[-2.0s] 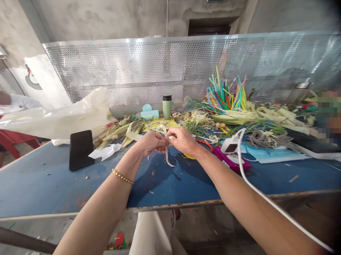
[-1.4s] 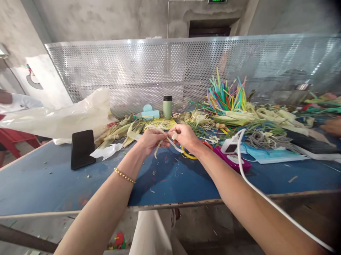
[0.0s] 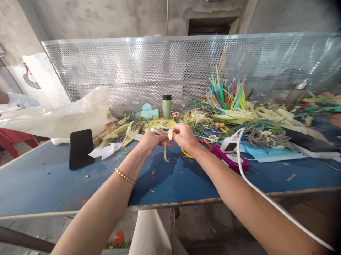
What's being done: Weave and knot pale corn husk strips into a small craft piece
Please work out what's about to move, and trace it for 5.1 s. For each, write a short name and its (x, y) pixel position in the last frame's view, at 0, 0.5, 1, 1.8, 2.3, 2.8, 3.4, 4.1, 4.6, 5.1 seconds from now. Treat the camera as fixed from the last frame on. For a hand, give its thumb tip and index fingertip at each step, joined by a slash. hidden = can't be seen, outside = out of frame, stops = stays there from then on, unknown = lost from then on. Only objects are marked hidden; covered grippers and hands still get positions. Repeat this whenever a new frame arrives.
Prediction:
left hand: (173, 136)/(169, 136) (170, 134)/(167, 136) (170, 135)/(168, 137) (168, 130)/(166, 132) (169, 133)/(167, 135) (170, 133)/(166, 133) (172, 131)/(172, 133) (173, 134)/(170, 137) (174, 136)/(173, 137) (171, 133)/(170, 135)
right hand: (170, 133)/(169, 135) (168, 133)/(170, 137) (169, 134)/(169, 135) (163, 133)/(167, 140) (165, 136)/(167, 139) (167, 137)/(169, 139) (168, 128)/(170, 135) stops

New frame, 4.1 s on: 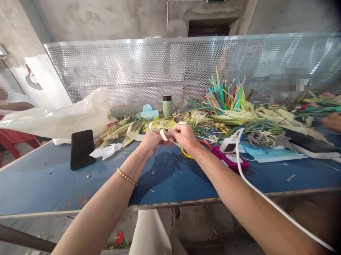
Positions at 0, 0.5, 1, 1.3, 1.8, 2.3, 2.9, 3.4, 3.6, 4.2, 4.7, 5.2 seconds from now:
left hand: (173, 135)/(170, 138) (173, 137)/(173, 137) (171, 133)/(170, 135) (171, 136)/(170, 137) (170, 135)/(170, 135) (171, 141)/(169, 142) (173, 139)/(171, 142) (173, 140)/(171, 142) (173, 139)/(170, 139) (165, 131)/(158, 128) (171, 136)/(168, 140) (175, 138)/(171, 142)
right hand: (168, 130)/(171, 136) (167, 131)/(166, 130) (169, 130)/(167, 132) (170, 131)/(170, 134) (169, 130)/(171, 135) (169, 132)/(167, 135) (170, 135)/(169, 136) (169, 134)/(170, 137) (169, 132)/(170, 135) (169, 129)/(172, 133) (166, 132)/(167, 135) (168, 131)/(171, 137)

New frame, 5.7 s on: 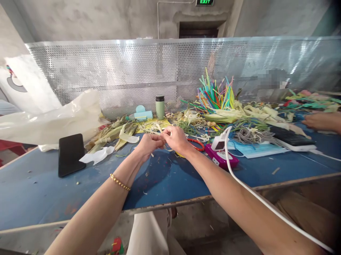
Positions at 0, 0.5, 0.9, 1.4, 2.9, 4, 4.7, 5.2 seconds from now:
left hand: (166, 143)/(165, 145) (164, 138)/(162, 138) (165, 132)/(162, 132) (162, 136)/(161, 138) (168, 137)/(165, 139) (160, 142)/(159, 143) (167, 137)/(164, 139) (167, 139)/(165, 140)
right hand: (163, 134)/(164, 138) (159, 133)/(163, 137) (164, 127)/(165, 130) (159, 133)/(160, 135) (162, 133)/(165, 135) (160, 136)/(160, 137) (162, 132)/(163, 135) (162, 133)/(163, 136)

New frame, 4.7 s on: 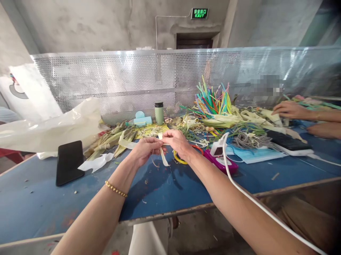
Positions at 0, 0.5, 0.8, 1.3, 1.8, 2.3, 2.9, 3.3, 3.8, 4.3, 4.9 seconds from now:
left hand: (166, 143)/(163, 145) (166, 145)/(164, 147) (164, 141)/(166, 143) (164, 147)/(161, 139) (163, 151)/(162, 141) (165, 143)/(162, 146) (166, 148)/(162, 150) (164, 145)/(160, 148) (163, 144)/(159, 149) stops

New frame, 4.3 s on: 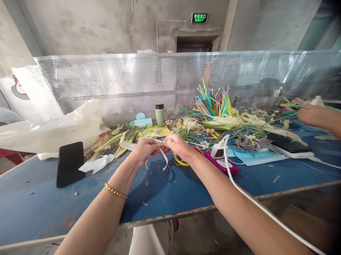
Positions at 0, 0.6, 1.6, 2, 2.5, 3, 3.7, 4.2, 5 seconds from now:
right hand: (160, 143)/(163, 146) (163, 146)/(163, 149) (161, 145)/(164, 148) (164, 145)/(166, 149) (163, 143)/(164, 146) (163, 134)/(164, 134) (163, 141)/(164, 141) (161, 139)/(165, 145) (163, 136)/(166, 142)

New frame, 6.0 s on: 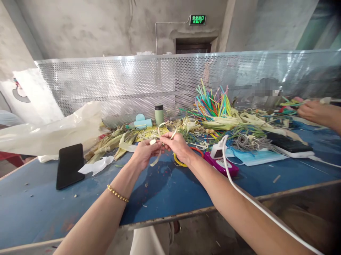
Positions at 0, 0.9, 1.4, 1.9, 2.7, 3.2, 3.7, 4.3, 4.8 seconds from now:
left hand: (164, 144)/(163, 144) (162, 144)/(161, 144) (164, 145)/(162, 145) (160, 147)/(160, 147) (166, 147)/(162, 150) (167, 147)/(164, 149) (153, 138)/(151, 136) (161, 143)/(163, 146) (165, 144)/(166, 146)
right hand: (160, 138)/(161, 140) (160, 139)/(162, 144) (162, 139)/(163, 144) (167, 135)/(165, 131) (163, 141)/(163, 144) (162, 140)/(165, 145) (161, 140)/(163, 142) (163, 142)/(159, 140) (160, 139)/(164, 142)

